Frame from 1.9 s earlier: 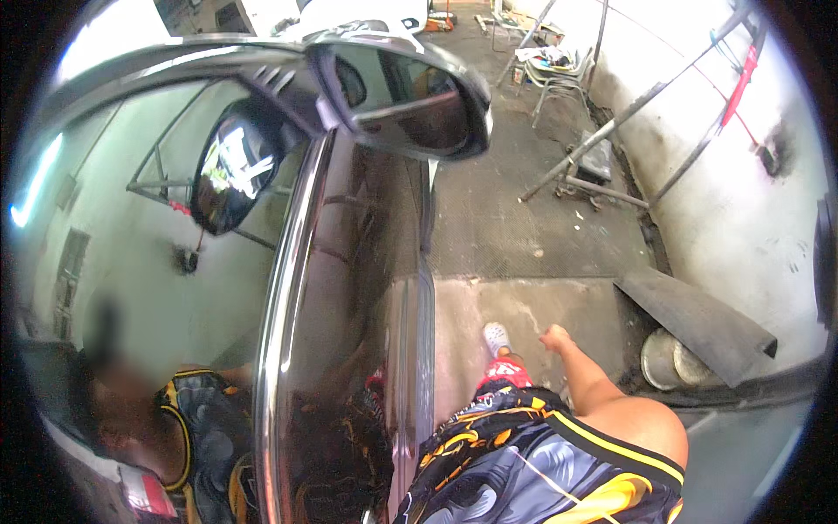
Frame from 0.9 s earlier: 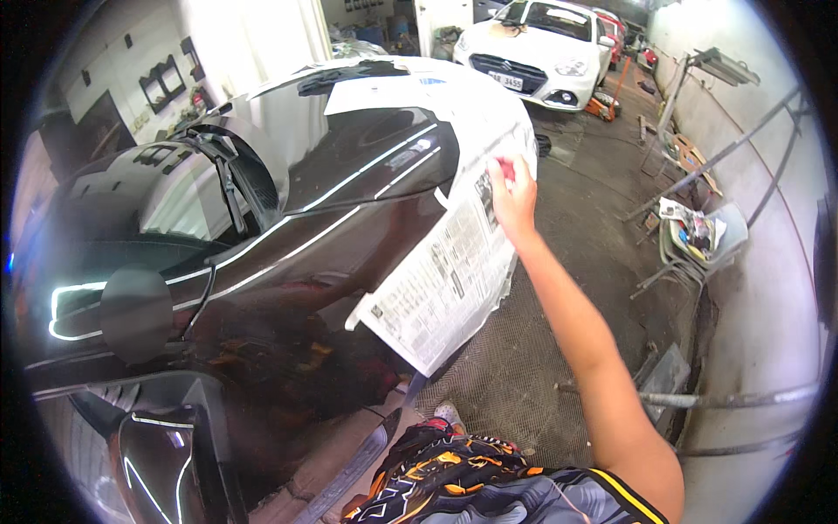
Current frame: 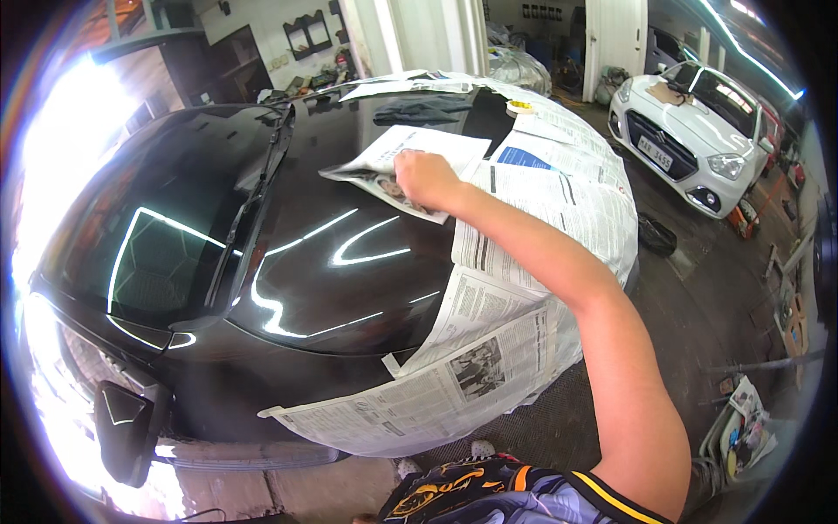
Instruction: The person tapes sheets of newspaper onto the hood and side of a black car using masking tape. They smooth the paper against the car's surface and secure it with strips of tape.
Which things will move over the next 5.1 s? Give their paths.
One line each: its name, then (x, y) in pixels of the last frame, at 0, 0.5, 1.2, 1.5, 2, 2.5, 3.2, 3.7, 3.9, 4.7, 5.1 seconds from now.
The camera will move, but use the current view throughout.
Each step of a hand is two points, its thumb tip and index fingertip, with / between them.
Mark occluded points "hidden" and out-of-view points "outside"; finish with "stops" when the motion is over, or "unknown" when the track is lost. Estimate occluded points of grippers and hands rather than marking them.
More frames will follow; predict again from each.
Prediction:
newspaper sheet with photos of people: (406, 165) (289, 287) outside (313, 511) outside (663, 410) (738, 286) (714, 219) (697, 201) (643, 159) (628, 153)
newspaper sheet with car photos: (384, 88) (384, 88) (384, 88) (384, 88) (384, 88) (384, 88) (384, 88) (384, 88) (384, 88) (386, 104) (402, 79)
roll of masking tape: hidden (268, 501) outside outside outside (660, 350) (706, 232) (675, 196) (652, 163) (438, 92) (471, 55)
left hand: (377, 513)/(366, 505) (375, 475)/(260, 438) (170, 500)/(173, 496) (184, 506)/(175, 499) outside (690, 360)/(688, 361) (728, 248)/(720, 250) (694, 204)/(690, 206) (667, 167)/(663, 169) (448, 98)/(437, 96) (466, 50)/(461, 54)
right hand: (397, 173)/(404, 170) (305, 255)/(314, 232) (439, 447)/(432, 423) (437, 446)/(436, 441) outside (703, 423)/(702, 419) (781, 305)/(776, 305) (745, 213)/(741, 219) (725, 179)/(722, 185) (651, 138)/(653, 145) (640, 138)/(645, 145)

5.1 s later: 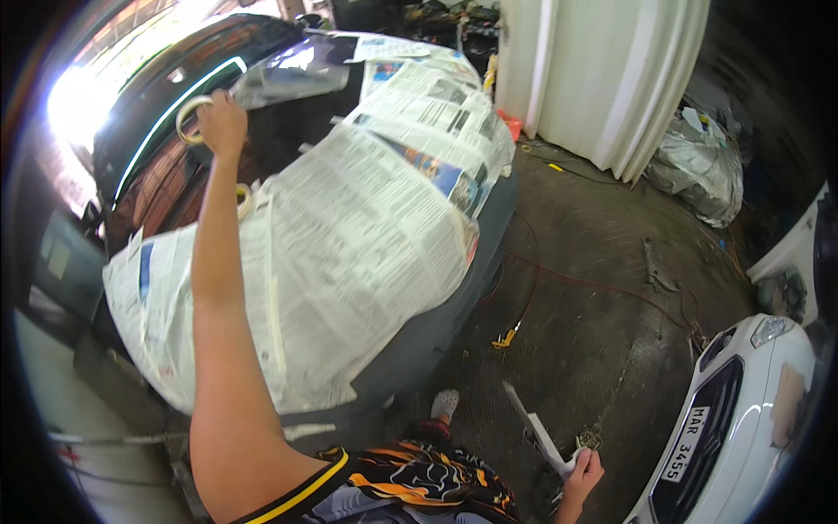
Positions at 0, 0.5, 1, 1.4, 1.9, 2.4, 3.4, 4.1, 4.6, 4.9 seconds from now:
newspaper sheet with photos of people: (540, 432) (490, 478) outside (237, 522) (172, 450) (149, 448) (178, 495) (146, 443) (127, 353) (130, 312)
newspaper sheet with car photos: (288, 79) (120, 429) outside outside outside (151, 451) (207, 482) (156, 443) (132, 363) (123, 337)
roll of masking tape: (196, 121) (142, 520) outside outside outside (140, 452) outside (135, 460) (121, 378) (113, 345)
left hand: (231, 93)/(226, 99) (138, 490)/(133, 484) outside outside (242, 522)/(246, 522) (145, 449)/(144, 445) outside (144, 458)/(139, 447) (126, 375)/(127, 373) (117, 337)/(119, 339)
right hand: (587, 450)/(580, 463) (506, 514)/(511, 498) outside (219, 504)/(221, 499) (167, 431)/(171, 428) (146, 443)/(144, 442) (166, 486)/(164, 482) (145, 438)/(145, 436) (128, 339)/(129, 337) (131, 298)/(134, 297)

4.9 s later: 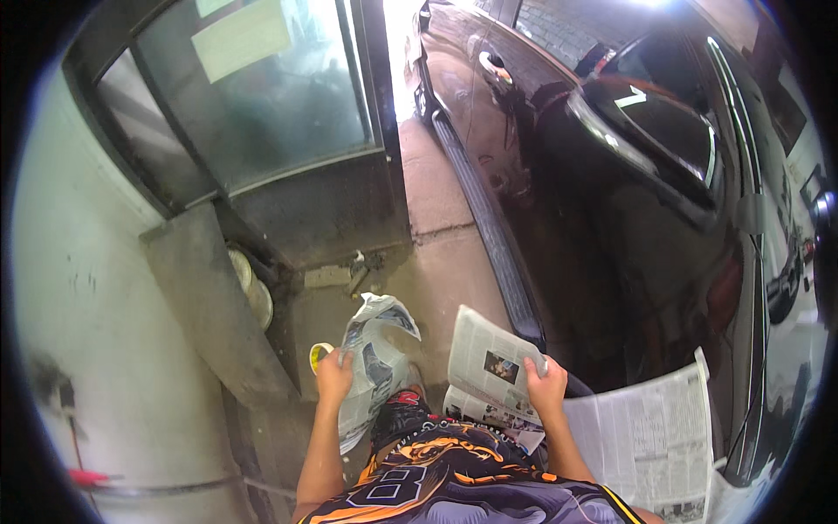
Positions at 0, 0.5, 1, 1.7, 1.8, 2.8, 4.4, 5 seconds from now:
newspaper sheet with photos of people: (495, 377) (456, 196) (456, 90) (411, 46) (409, 44) (375, 29) (418, 6) (460, 2)
newspaper sheet with car photos: (372, 360) (432, 198) (420, 150) (377, 94) (374, 94) (322, 96) (382, 32) (425, 28)
roll of masking tape: (322, 359) (367, 206) (395, 134) hidden hidden hidden (383, 29) (419, 25)
left hand: (354, 353)/(348, 350) (438, 214)/(435, 216) (409, 131)/(404, 134) (388, 97)/(386, 103) (385, 95)/(382, 101) (331, 96)/(329, 99) (387, 31)/(385, 32) (424, 27)/(422, 28)
right hand: (530, 362)/(535, 360) (491, 210)/(493, 203) (482, 110)/(485, 99) (430, 44)/(432, 46) (428, 42)/(429, 44) (386, 26)/(387, 27) (421, 7)/(422, 8) (462, 2)/(463, 4)

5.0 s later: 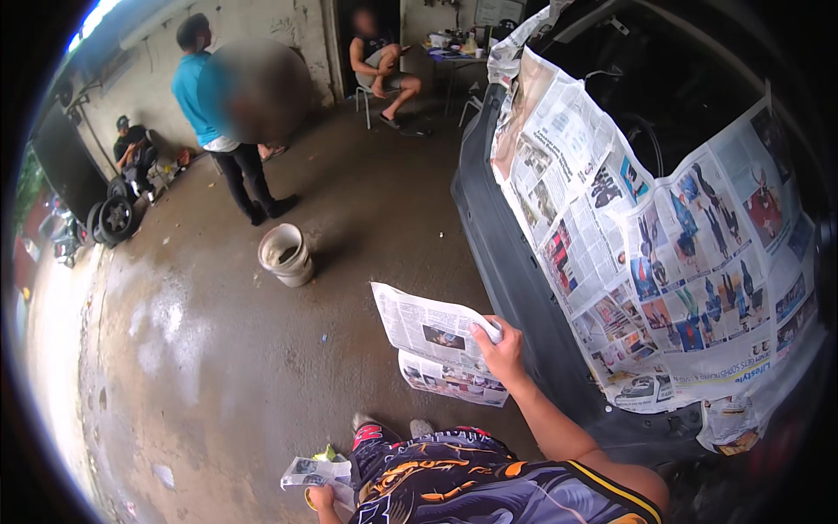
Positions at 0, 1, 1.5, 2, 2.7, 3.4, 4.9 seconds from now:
newspaper sheet with photos of people: (439, 343) (441, 203) (449, 176) (474, 175) (480, 173) (479, 123) (479, 123)
newspaper sheet with car photos: (321, 478) (355, 198) (398, 104) (430, 76) (454, 91) (459, 81) (552, 66)
roll of masking tape: (314, 498) (344, 192) hidden hidden (438, 73) (449, 70) (515, 61)
left hand: (325, 484)/(320, 489) (357, 203)/(352, 202) (382, 100)/(383, 99) (410, 71)/(416, 71) (425, 83)/(434, 82) (438, 79)/(442, 79) (530, 73)/(535, 59)
right hand: (475, 327)/(479, 324) (456, 200)/(463, 204) (467, 166)/(474, 171) (491, 171)/(499, 178) (499, 172)/(517, 176) (490, 85)/(495, 87) (587, 11)/(601, 13)

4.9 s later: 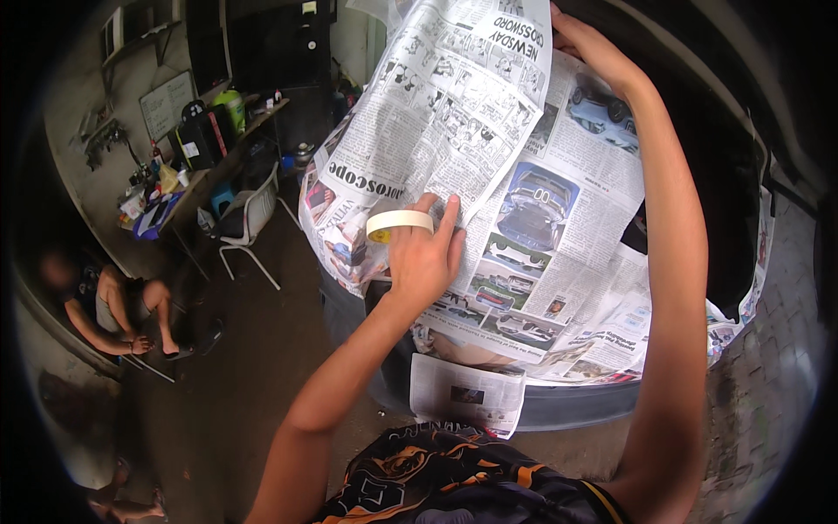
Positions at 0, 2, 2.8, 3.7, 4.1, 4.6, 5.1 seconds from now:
roll of masking tape: (399, 227) (496, 68) (498, 69) (519, 66) (476, 36) (488, 39) (467, 33)
left hand: (459, 235)/(459, 200) (491, 82)/(502, 57) (488, 91)/(515, 80) (509, 92)/(523, 76) (495, 58)/(501, 44) (511, 70)/(518, 43) (472, 49)/(471, 29)
right hand: (552, 34)/(547, 23) (533, 63)/(531, 42) (531, 59)/(527, 37) (534, 53)/(534, 32) (529, 52)/(526, 26) (528, 47)/(536, 39) (529, 41)/(535, 33)

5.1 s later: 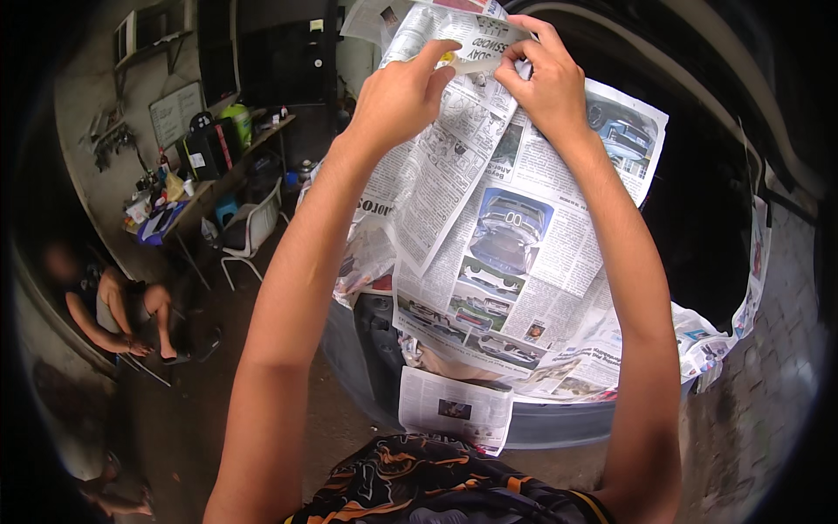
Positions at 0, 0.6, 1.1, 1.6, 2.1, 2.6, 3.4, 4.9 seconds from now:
roll of masking tape: (443, 62) (430, 53) (449, 42) (389, 33) (365, 46) (413, 101) (439, 84) (424, 48)
left hand: (446, 76)/(446, 57) (463, 65)/(458, 40) (475, 65)/(483, 44) (438, 30)/(431, 19) (438, 46)/(424, 40) (514, 143)/(455, 84) (486, 96)/(482, 78) (505, 102)/(492, 77)
right hand: (501, 66)/(507, 58) (488, 66)/(498, 20) (495, 61)/(492, 27) (491, 58)/(489, 22) (495, 58)/(496, 20) (510, 66)/outside (553, 68)/(544, 24) (537, 62)/(527, 42)

